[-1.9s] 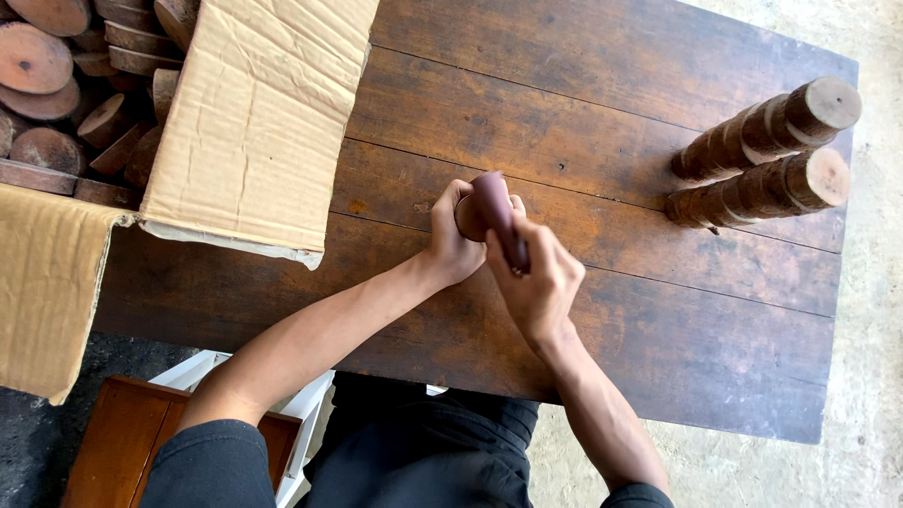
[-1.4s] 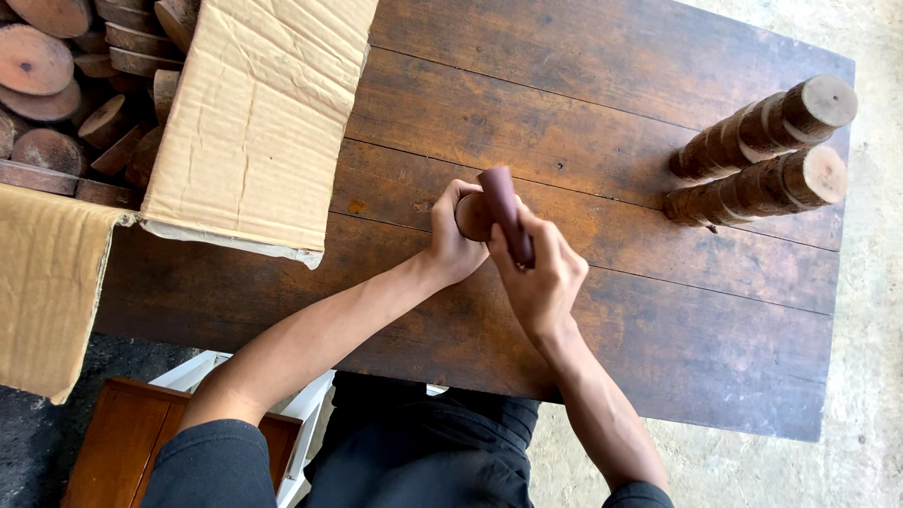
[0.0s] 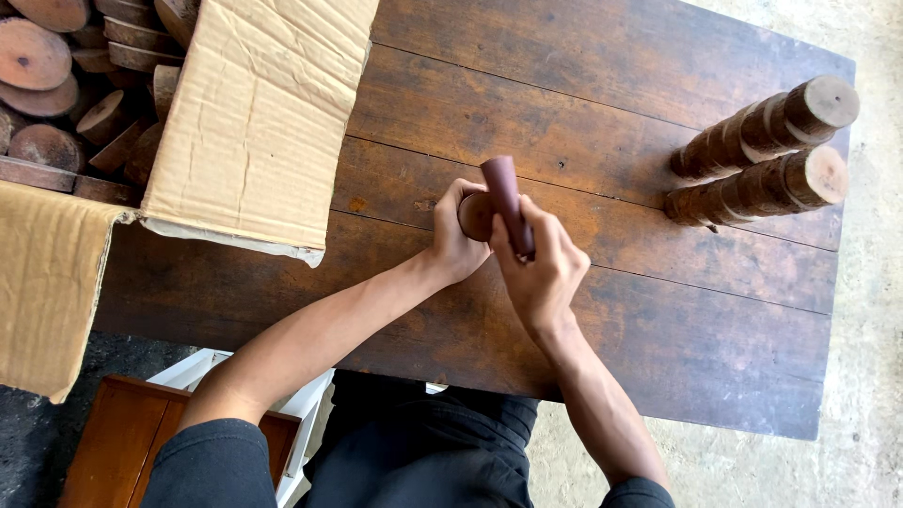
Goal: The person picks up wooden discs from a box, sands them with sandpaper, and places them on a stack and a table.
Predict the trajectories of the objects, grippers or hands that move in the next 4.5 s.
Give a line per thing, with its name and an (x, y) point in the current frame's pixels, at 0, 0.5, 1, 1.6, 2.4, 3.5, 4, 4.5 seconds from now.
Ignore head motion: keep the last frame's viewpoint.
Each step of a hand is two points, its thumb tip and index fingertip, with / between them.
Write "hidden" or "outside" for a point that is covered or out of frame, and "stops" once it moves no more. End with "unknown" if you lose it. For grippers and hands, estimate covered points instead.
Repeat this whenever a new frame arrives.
rolled maroon sandpaper: (508, 206) (503, 203) (501, 207) (463, 223) (495, 209) (492, 212) (512, 207) (519, 206)
right hand: (491, 223)/(510, 204) (491, 218)/(508, 201) (491, 218)/(511, 199) (467, 235)/(483, 212) (489, 223)/(507, 203) (483, 228)/(499, 206) (496, 224)/(514, 203) (499, 222)/(520, 205)

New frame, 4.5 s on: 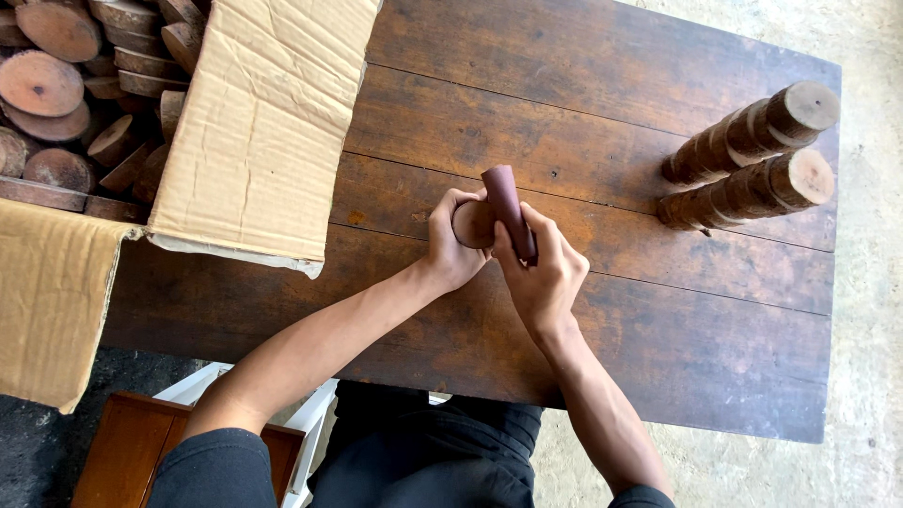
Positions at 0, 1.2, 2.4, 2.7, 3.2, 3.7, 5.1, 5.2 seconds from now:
rolled maroon sandpaper: (509, 214) (489, 226) (463, 242) (503, 221) (504, 224) (494, 231) (510, 223) (493, 233)
right hand: (490, 230)/(510, 213) (483, 239)/(499, 223) (460, 258)/(478, 238) (493, 235)/(512, 221) (491, 237)/(510, 220) (487, 244)/(503, 227) (499, 235)/(517, 216) (487, 245)/(504, 226)

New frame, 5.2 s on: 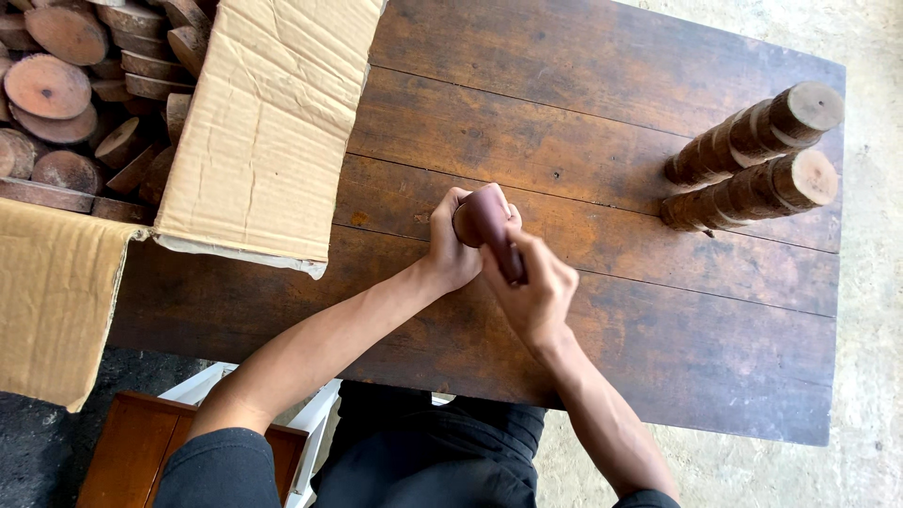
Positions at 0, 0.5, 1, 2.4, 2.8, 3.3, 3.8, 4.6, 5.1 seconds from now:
rolled maroon sandpaper: (497, 234) (518, 225) (545, 213) (520, 204) (518, 205) (515, 209) (518, 209) (493, 218) (492, 223)
wooden disc: (474, 223) (476, 222) (482, 204) (687, 261) (684, 258) (684, 253) stops
wooden disc with dark center dot: (48, 86) (48, 86) (48, 86) (48, 86) (48, 86) (48, 86) (48, 86) (48, 86) (1, 84)
left hand: (476, 194)/(493, 209) (473, 192)/(493, 206) (478, 173)/(502, 187) (688, 290)/(695, 267) (665, 278)/(673, 262) (659, 276)/(679, 253) (632, 299)/(645, 280) outside (65, 120)/(2, 49)
right hand: (491, 246)/(507, 227) (508, 235)/(529, 219) (535, 223)/(555, 207) (510, 217)/(526, 203) (508, 219)/(524, 203) (508, 222)/(523, 208) (508, 226)/(520, 212) (490, 230)/(497, 220) (490, 231)/(496, 224)

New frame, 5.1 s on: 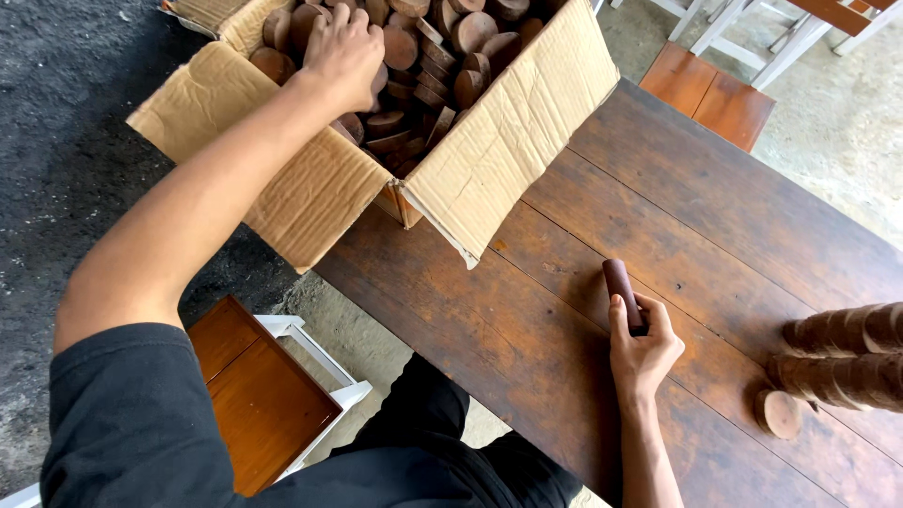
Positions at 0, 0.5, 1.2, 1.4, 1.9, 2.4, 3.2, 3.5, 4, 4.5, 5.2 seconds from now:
rolled maroon sandpaper: (624, 295) (625, 294) (649, 292) (674, 296) (676, 300) (649, 297) (616, 292) (621, 291) (609, 289) (604, 291) (651, 287)
wooden disc with dark center dot: (368, 59) (365, 49) (536, 261) (594, 268) (621, 288) (610, 293) (620, 292) (617, 296) (619, 290) (617, 292) (611, 291)
left hand: (369, 96)/(365, 45) (366, 24)/(379, 44) (542, 222)/(570, 262) (594, 237)/(622, 266) (630, 262)/(653, 288) (618, 268)/(616, 286) (617, 266)/(635, 291) (608, 258)/(628, 291) (619, 265)/(633, 285) (617, 261)/(637, 290) (618, 269)/(624, 287)
right hand: (620, 301)/(626, 298) (621, 300)/(627, 297) (645, 297)/(656, 291) (671, 301)/(681, 297) (674, 310)/(692, 306) (636, 304)/(660, 301) (608, 306)/(630, 294) (616, 301)/(637, 293) (612, 302)/(631, 289) (602, 304)/(621, 293) (635, 297)/(653, 292)

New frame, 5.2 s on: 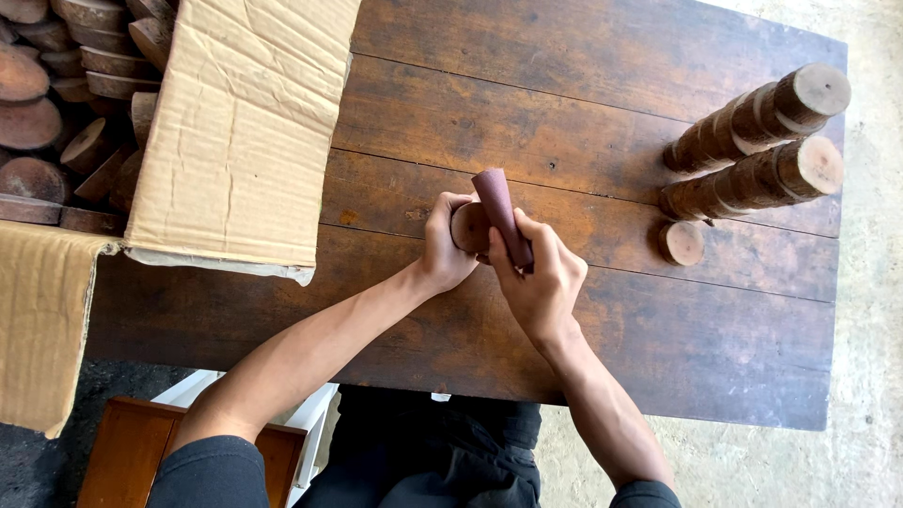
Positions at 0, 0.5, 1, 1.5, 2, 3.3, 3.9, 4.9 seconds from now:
rolled maroon sandpaper: (502, 217) (498, 221) (491, 227) (488, 230) (480, 238) (500, 229) (499, 232) (490, 241)
right hand: (491, 235)/(506, 222) (491, 234)/(508, 219) (487, 239)/(501, 230) (484, 247)/(498, 237) (481, 249)/(494, 240) (486, 247)/(500, 239) (492, 247)/(506, 238) (487, 254)/(500, 246)

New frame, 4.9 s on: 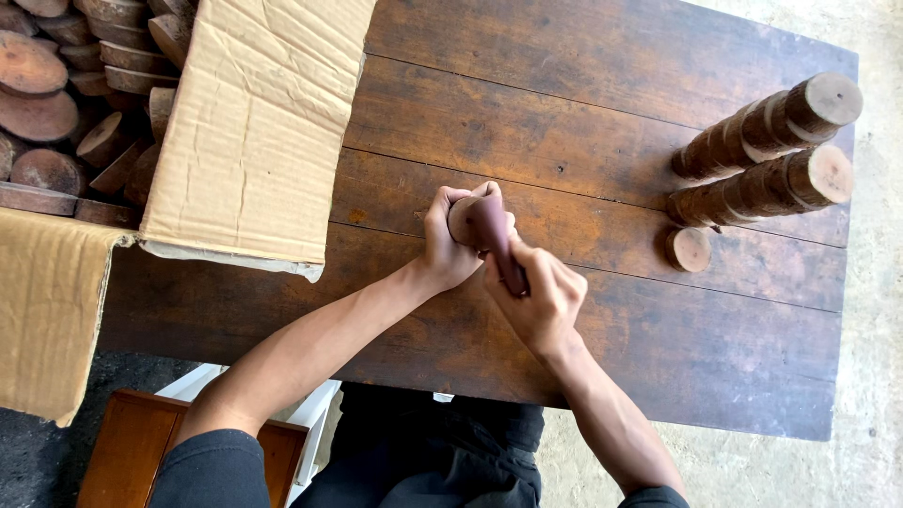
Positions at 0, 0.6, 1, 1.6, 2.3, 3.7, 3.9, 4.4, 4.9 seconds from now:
rolled maroon sandpaper: (499, 243) (479, 256) (505, 241) (473, 256) (497, 238) (498, 234) (488, 238) (487, 240) (478, 243)
right hand: (496, 255)/(509, 247) (484, 266)/(495, 256) (501, 253)/(513, 243) (477, 269)/(488, 254) (488, 256)/(503, 240) (489, 252)/(503, 235) (488, 252)/(502, 240) (485, 253)/(502, 239) (481, 256)/(494, 241)

